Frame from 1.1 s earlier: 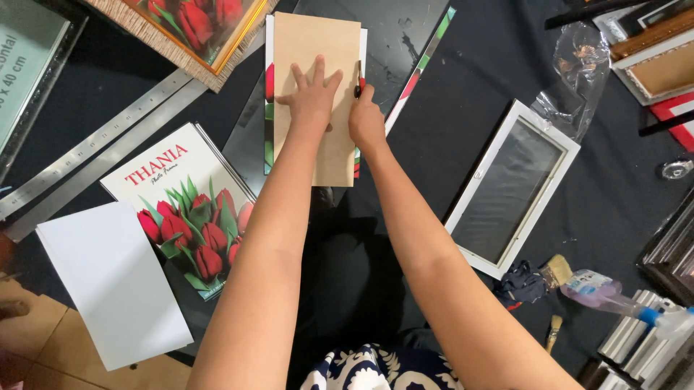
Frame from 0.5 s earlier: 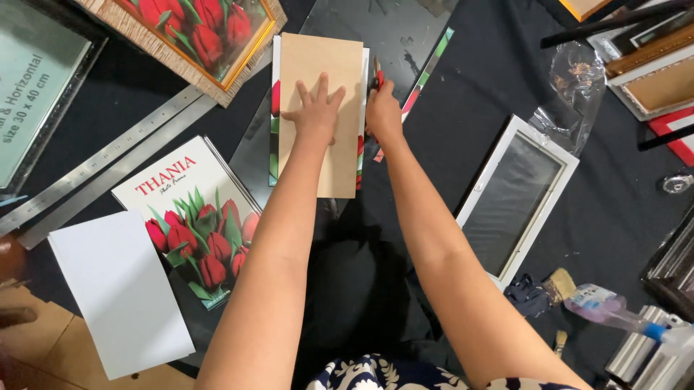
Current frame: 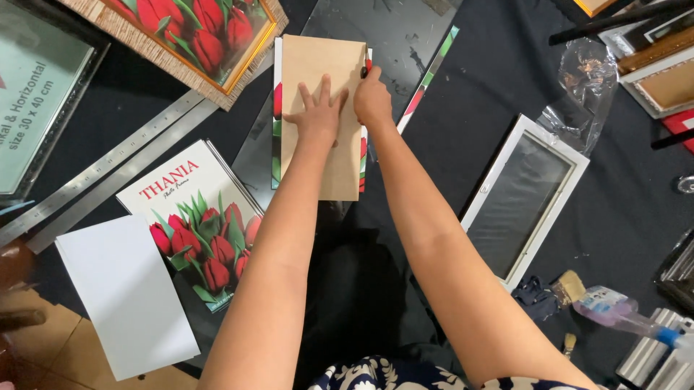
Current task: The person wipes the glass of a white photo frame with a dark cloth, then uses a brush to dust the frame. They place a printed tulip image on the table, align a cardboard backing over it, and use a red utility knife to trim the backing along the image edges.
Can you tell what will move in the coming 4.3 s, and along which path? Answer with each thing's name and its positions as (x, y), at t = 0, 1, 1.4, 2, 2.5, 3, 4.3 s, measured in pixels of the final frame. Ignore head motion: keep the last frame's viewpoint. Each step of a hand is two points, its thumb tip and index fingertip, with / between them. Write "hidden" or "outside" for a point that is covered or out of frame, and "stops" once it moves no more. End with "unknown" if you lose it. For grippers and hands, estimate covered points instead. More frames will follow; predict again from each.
red utility knife: (367, 65) (377, 60) (365, 67) (361, 114) (372, 61) (362, 84) (361, 92)
right hand: (366, 84)/(367, 82) (371, 75)/(378, 74) (366, 84)/(368, 83) (360, 132)/(361, 128) (372, 77)/(376, 76) (364, 102)/(365, 99) (361, 108)/(363, 105)

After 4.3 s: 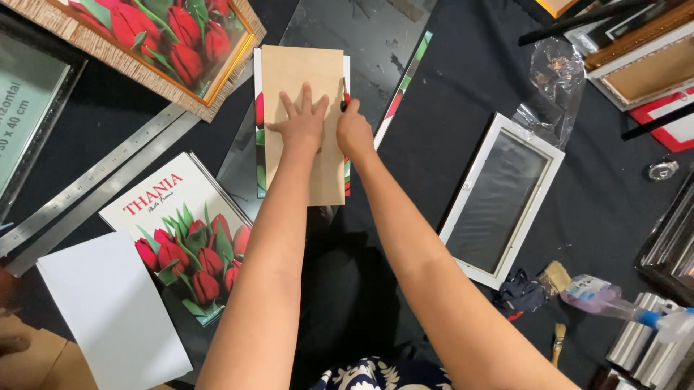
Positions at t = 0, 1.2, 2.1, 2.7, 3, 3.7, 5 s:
red utility knife: (346, 99) (371, 70) (364, 54) (360, 46) (378, 69) (365, 139) (352, 150)
left hand: (309, 153)/(325, 99) (310, 151)/(325, 96) (313, 151)/(326, 95) (311, 151)/(325, 95) (310, 151)/(325, 96) (310, 152)/(324, 100) (328, 163)/(335, 114)
right hand: (347, 114)/(348, 111) (346, 86)/(354, 84) (353, 75)/(351, 69) (348, 67)/(350, 68) (360, 83)/(365, 81) (352, 144)/(360, 135) (351, 160)/(356, 137)

